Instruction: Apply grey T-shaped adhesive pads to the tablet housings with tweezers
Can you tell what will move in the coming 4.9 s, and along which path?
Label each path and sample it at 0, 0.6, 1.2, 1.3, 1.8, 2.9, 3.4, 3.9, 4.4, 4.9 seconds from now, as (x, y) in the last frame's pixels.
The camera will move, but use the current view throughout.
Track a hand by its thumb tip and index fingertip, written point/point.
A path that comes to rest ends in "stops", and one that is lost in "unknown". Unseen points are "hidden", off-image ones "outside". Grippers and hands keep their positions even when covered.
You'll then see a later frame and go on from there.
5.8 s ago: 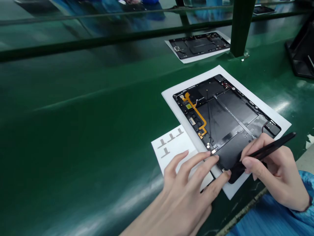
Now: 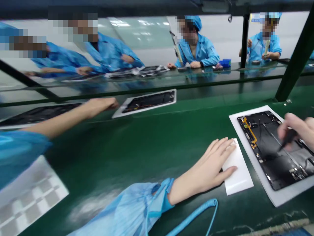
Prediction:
black tweezers: (288, 138) (240, 125) (232, 132) (231, 132) (232, 132) (229, 132) (295, 153) outside outside outside
grey T-shaped adhesive pad: hidden hidden hidden hidden hidden hidden (269, 165) (272, 185) stops
left hand: (235, 169)/(236, 147) (234, 168)/(233, 149) (234, 172)/(238, 151) (234, 172)/(238, 151) (236, 175)/(239, 152) (234, 173)/(239, 151) (237, 173)/(247, 164) (259, 202)/(272, 198) (266, 200)/(273, 199) (261, 195)/(273, 194)
right hand: (270, 118)/(271, 139) (232, 123)/(236, 127) (224, 133)/(228, 136) (224, 133)/(228, 137) (225, 133)/(229, 138) (220, 133)/(226, 137) (277, 150)/(286, 159) (293, 177)/(298, 192) (293, 179)/(298, 193) (293, 181)/(301, 198)

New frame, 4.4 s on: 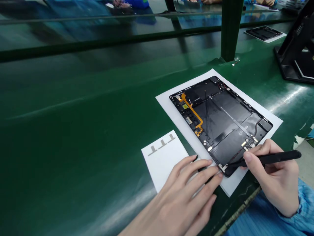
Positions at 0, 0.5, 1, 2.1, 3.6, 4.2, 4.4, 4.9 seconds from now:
black tweezers: (265, 159) (265, 160) (258, 157) (256, 154) (256, 156) (251, 147) (249, 149) (258, 143)
left hand: (214, 193)/(225, 183) (209, 188)/(226, 175) (204, 188)/(227, 172) (201, 184)/(223, 170) (200, 182)/(223, 170) (200, 190)/(222, 180) (204, 190)/(222, 179) (211, 189)/(225, 168)
right hand: (243, 152)/(248, 166) (243, 156)/(250, 170) (236, 158)/(242, 166) (237, 151)/(247, 170) (237, 157)/(242, 168) (236, 153)/(236, 160) (231, 154)/(233, 160) (242, 147)/(245, 153)

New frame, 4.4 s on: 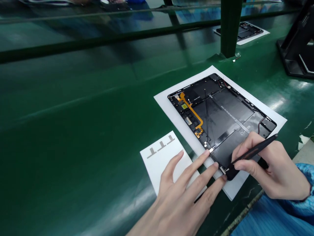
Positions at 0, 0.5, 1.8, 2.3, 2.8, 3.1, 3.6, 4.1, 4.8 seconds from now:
black tweezers: (252, 152) (262, 145) hidden hidden (212, 109) (177, 113) (180, 115) (180, 115) (177, 114)
black tablet housing on white sheet: (221, 121) (221, 121) (186, 90) (74, 50) hidden hidden hidden hidden hidden
left hand: (206, 193)/(224, 181) (212, 192)/(227, 170) (129, 46)/(133, 50) (43, 57)/(30, 52) (178, 124)/(180, 115) (176, 122)/(179, 115) (176, 121)/(177, 115) (176, 122)/(178, 115) (170, 119)/(174, 114)
right hand: (233, 157)/(235, 163) (245, 150)/(248, 156) unknown

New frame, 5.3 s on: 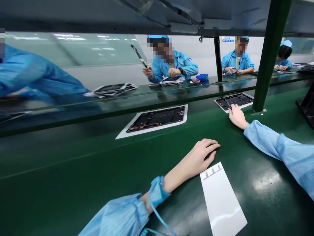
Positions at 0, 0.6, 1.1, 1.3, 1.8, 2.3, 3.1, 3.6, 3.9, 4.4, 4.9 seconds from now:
black tweezers: (229, 105) hidden hidden hidden (228, 112) outside (227, 148) (226, 148) (226, 148) (224, 147) (307, 189)
black tablet housing on white sheet: (235, 102) (232, 102) (229, 103) (227, 103) (214, 114) (260, 169) (258, 163) stops
left hand: (217, 152)/(221, 146) (214, 153)/(221, 148) (213, 152)/(221, 147) (212, 152)/(220, 148) (210, 157)/(216, 158) (216, 199)/(224, 178) (217, 205)/(227, 177) (220, 207)/(228, 175) (220, 209)/(226, 175) (217, 207)/(231, 180) (219, 214)/(238, 199)
right hand: (226, 111)/(229, 108) (220, 109)/(222, 106) (210, 112)/(212, 109) (209, 112)/(212, 108) (227, 121)/(229, 120) outside/(308, 192) (218, 155)/(223, 156) (220, 154)/(223, 156) (221, 155)/(223, 156) (214, 154)/(222, 157) (275, 191)/(294, 202)

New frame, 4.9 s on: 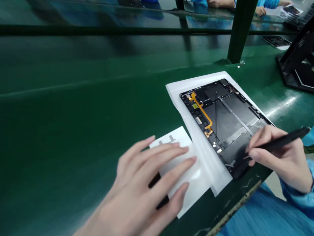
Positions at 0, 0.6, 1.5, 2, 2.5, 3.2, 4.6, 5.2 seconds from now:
black tweezers: (277, 144) (279, 173) (281, 176) (278, 164) (271, 164) (268, 159) (264, 153) (268, 148)
left hand: (173, 181)/(199, 161) (215, 192)/(231, 181) (225, 193)/(234, 181) (218, 190)/(235, 176) (225, 192)/(236, 181) (203, 182)/(230, 171) (206, 189)/(232, 183) (204, 187)/(233, 177)
right hand: (242, 150)/(260, 157) (245, 164)/(260, 181) (247, 164)/(260, 181) (248, 162)/(258, 171) (238, 164)/(251, 176) (241, 158)/(254, 175) (243, 162)/(248, 164) (245, 155)/(253, 160)

